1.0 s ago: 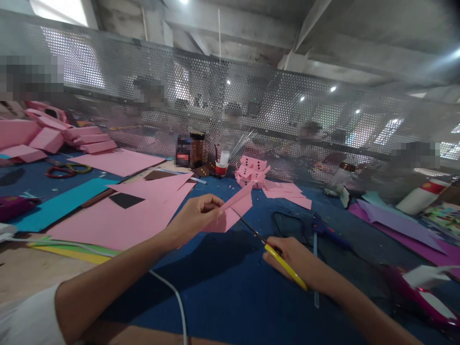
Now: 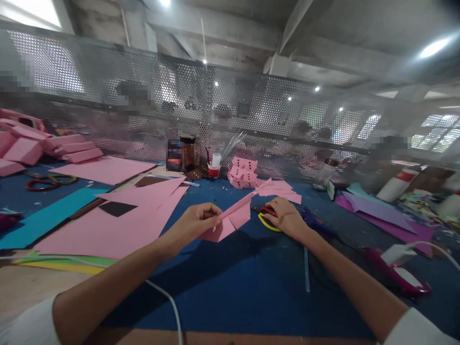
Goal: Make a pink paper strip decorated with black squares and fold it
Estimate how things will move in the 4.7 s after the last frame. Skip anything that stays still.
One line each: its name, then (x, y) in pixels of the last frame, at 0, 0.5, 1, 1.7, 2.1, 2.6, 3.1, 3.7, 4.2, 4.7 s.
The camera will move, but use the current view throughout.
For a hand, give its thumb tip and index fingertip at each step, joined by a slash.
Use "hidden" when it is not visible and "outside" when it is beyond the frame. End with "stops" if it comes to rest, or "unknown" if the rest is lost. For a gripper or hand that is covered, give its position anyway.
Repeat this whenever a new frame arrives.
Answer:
folded pink paper strip: (229, 219) (234, 234) (228, 229) (230, 237) stops
left hand: (223, 218)/(222, 219) (232, 230)/(234, 230) (231, 227)/(227, 229) (233, 235)/(232, 233) (233, 236)/(230, 234) (232, 235)/(230, 233) (234, 235)/(229, 235) (238, 236)/(230, 235) (236, 239)/(232, 235) (236, 241)/(233, 236)
right hand: (263, 214)/(264, 209) (246, 231)/(249, 237) (252, 234)/(255, 228) (242, 250)/(242, 243) (244, 248)/(242, 245) stops

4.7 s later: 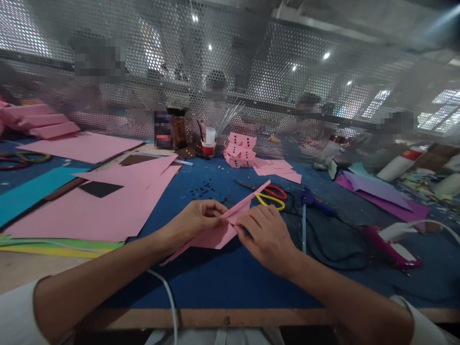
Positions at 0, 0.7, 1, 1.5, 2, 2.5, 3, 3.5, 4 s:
left hand: (232, 222)/(228, 217) (232, 221)/(230, 215) (232, 221)/(230, 214) (232, 221)/(230, 213) (232, 219)/(230, 213) (232, 219)/(230, 212) (232, 217)/(230, 212) (232, 215)/(229, 212) (231, 212)/(227, 210)

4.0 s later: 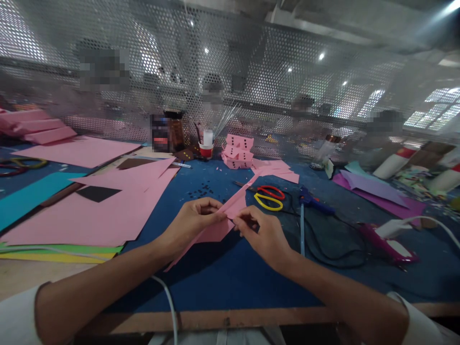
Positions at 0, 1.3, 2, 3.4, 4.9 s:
left hand: (229, 214)/(226, 212) (230, 215)/(227, 210) (230, 218)/(226, 211) (231, 217)/(226, 211) (235, 222)/(227, 214)
right hand: (237, 221)/(236, 220) (240, 215)/(241, 218) (239, 217)/(241, 218) (239, 218)/(240, 214) (237, 224)/(245, 188)

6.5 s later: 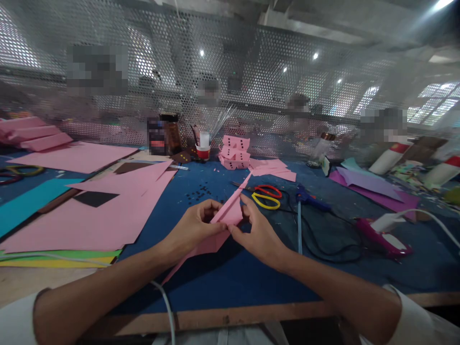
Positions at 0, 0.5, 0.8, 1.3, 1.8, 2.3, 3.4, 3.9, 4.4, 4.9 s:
left hand: (231, 225)/(225, 213) (231, 224)/(227, 211) (229, 222)/(226, 211) (227, 216)/(229, 211) (227, 215)/(229, 216) (228, 215)/(226, 220) (231, 220)/(230, 224) (230, 218)/(227, 223) stops
right hand: (231, 226)/(236, 194) (235, 222)/(237, 193) (235, 222)/(238, 193) (234, 219)/(239, 193) (235, 218)/(238, 195) (234, 217)/(238, 201) (237, 221)/(236, 202) (233, 218)/(238, 204) (237, 220)/(238, 202) (239, 218)/(237, 202)

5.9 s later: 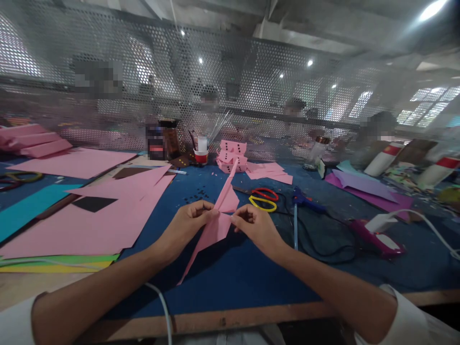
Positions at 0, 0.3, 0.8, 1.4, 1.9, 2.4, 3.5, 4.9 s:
folded pink paper strip: (221, 218) (220, 218) (221, 221) (221, 225) (221, 226) (221, 226) (221, 227) (220, 222)
left hand: (220, 211)/(218, 214) (221, 214)/(218, 216) (225, 217)/(221, 219) (229, 222)/(223, 226) (227, 224)/(222, 226) (229, 228)/(224, 229) (229, 227)/(224, 229) (224, 218)/(219, 223)
right hand: (231, 218)/(233, 220) (229, 221)/(231, 222) (230, 224)/(230, 222) (230, 225)/(229, 224) (230, 226)/(229, 227) (230, 227)/(228, 226) (231, 229)/(227, 229) (231, 227)/(229, 224)

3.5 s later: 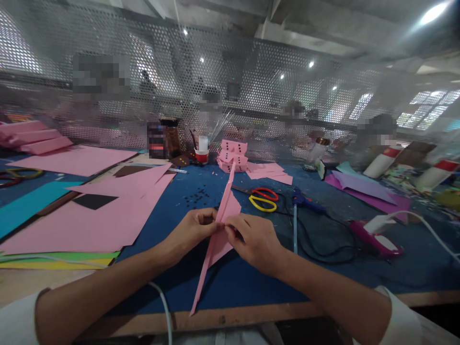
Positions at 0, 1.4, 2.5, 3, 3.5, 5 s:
left hand: (229, 226)/(224, 228) (225, 217)/(220, 222) (226, 219)/(220, 223) (226, 217)/(221, 220) stops
right hand: (231, 228)/(227, 228) (232, 226)/(230, 223) (228, 226)/(228, 225) (233, 219)/(232, 226) (230, 224)/(231, 222) (229, 222)/(230, 221)

